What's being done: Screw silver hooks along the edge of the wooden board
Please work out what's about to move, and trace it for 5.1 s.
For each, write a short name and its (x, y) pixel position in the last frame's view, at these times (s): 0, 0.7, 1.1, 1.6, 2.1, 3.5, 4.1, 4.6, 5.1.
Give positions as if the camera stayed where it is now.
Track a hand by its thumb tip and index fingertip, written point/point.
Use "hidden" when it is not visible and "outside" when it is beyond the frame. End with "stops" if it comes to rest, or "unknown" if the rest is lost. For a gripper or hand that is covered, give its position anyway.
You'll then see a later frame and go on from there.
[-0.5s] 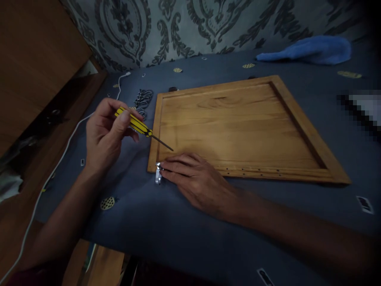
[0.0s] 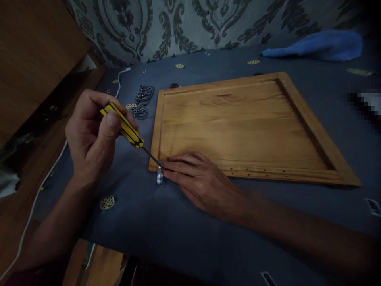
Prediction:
yellow and black screwdriver: (131, 135) (135, 140) (136, 141) (137, 142) (138, 141) (138, 141) (139, 139) (139, 140) (133, 137)
left hand: (118, 112)/(128, 105) (136, 132)/(132, 111) (140, 134)/(129, 105) (145, 138)/(138, 108) (139, 138)/(123, 107) (140, 137)/(122, 108) (141, 140)/(124, 106) (138, 133)/(125, 105) (141, 135)/(129, 97)

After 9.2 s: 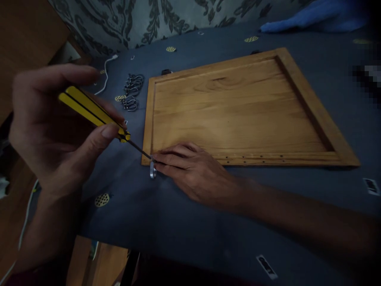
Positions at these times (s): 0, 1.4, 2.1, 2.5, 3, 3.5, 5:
yellow and black screwdriver: (108, 126) (123, 136) (124, 132) (124, 131) (124, 133) (110, 129) (123, 134)
left hand: (124, 134)/(86, 77) (139, 144)/(122, 93) (145, 141)/(113, 86) (141, 139)/(117, 85) (133, 139)/(106, 86) (123, 131)/(89, 84) (144, 158)/(115, 92)

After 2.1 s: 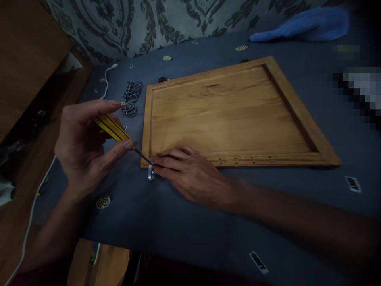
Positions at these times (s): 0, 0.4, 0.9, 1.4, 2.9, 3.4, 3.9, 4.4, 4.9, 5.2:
yellow and black screwdriver: (123, 139) (124, 138) (123, 140) (111, 137) (123, 141) (123, 141) (110, 136) (159, 134) (199, 146) (197, 151)
left hand: (142, 146)/(114, 103) (139, 144)/(117, 102) (132, 145)/(108, 102) (123, 138)/(93, 100) (142, 161)/(115, 107) (142, 162)/(116, 103) (132, 138)/(93, 89) (136, 157)/(136, 118) (158, 192)/(156, 158) (155, 183)/(153, 161)
right hand: (164, 174)/(149, 169) (164, 174)/(150, 170) (164, 174)/(149, 171) (163, 174)/(150, 170) (164, 173)/(149, 171) (164, 173)/(149, 170) (165, 156)/(149, 147) (154, 149)/(148, 125) (193, 159)/(195, 147) (191, 166)/(195, 151)

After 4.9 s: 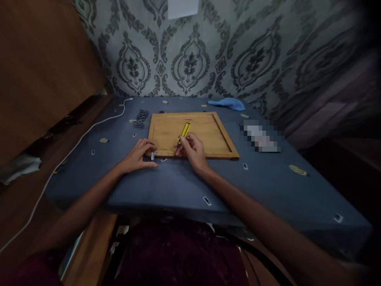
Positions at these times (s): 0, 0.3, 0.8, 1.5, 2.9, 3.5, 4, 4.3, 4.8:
yellow and black screwdriver: (183, 136) (182, 137) (179, 140) (178, 143) (167, 124) (163, 129) (160, 132) (155, 128) (152, 128)
left hand: (159, 166)/(157, 150) (157, 162)/(156, 152) (156, 162)/(154, 153) (156, 163)/(155, 153) (158, 138)/(162, 137) (159, 137)/(162, 137) (155, 142)/(159, 144) (157, 157)/(160, 148) (159, 161)/(159, 153)
right hand: (180, 136)/(181, 140) (180, 138)/(181, 142) (178, 141)/(175, 140) (176, 141)/(173, 142) (164, 122)/(166, 126) (158, 130)/(160, 132) (154, 132)/(159, 135) (149, 128)/(152, 132) (145, 126)/(155, 132)

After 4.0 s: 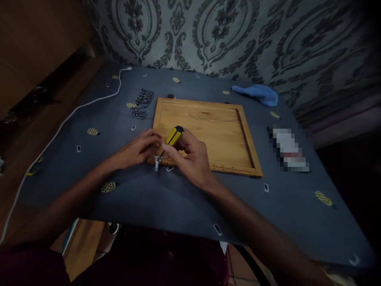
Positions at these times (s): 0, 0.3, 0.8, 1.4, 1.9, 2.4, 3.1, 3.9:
yellow and black screwdriver: (170, 143) (165, 140) (160, 141) (162, 145) (163, 141) (165, 141) (157, 134) (159, 138)
left hand: (159, 148)/(164, 149) (161, 172)/(165, 155) (163, 175)/(162, 160) (161, 173)/(162, 156) (174, 142)/(177, 132) (175, 143)/(171, 134) (162, 131)/(161, 123) (163, 137)/(165, 130)
right hand: (161, 144)/(169, 147) (155, 141)/(159, 143) (150, 141)/(162, 144) (150, 146)/(166, 152) (155, 146)/(166, 152) (166, 164)/(163, 162) (165, 169)/(157, 165) (166, 169)/(159, 165)

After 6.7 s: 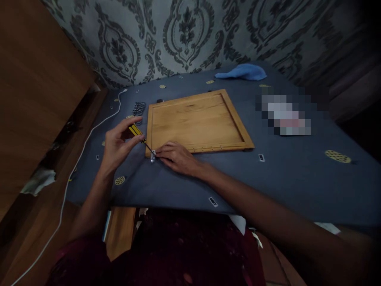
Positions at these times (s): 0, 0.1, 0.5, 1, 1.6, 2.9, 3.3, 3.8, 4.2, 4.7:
left hand: (148, 137)/(142, 120) (147, 139)/(143, 121) (148, 136)/(142, 118) (144, 130)/(140, 123) (141, 119)/(145, 134) (144, 117)/(139, 123) (133, 104)/(142, 126) (139, 113)/(138, 119) (137, 109)/(141, 121) (141, 113)/(140, 122)

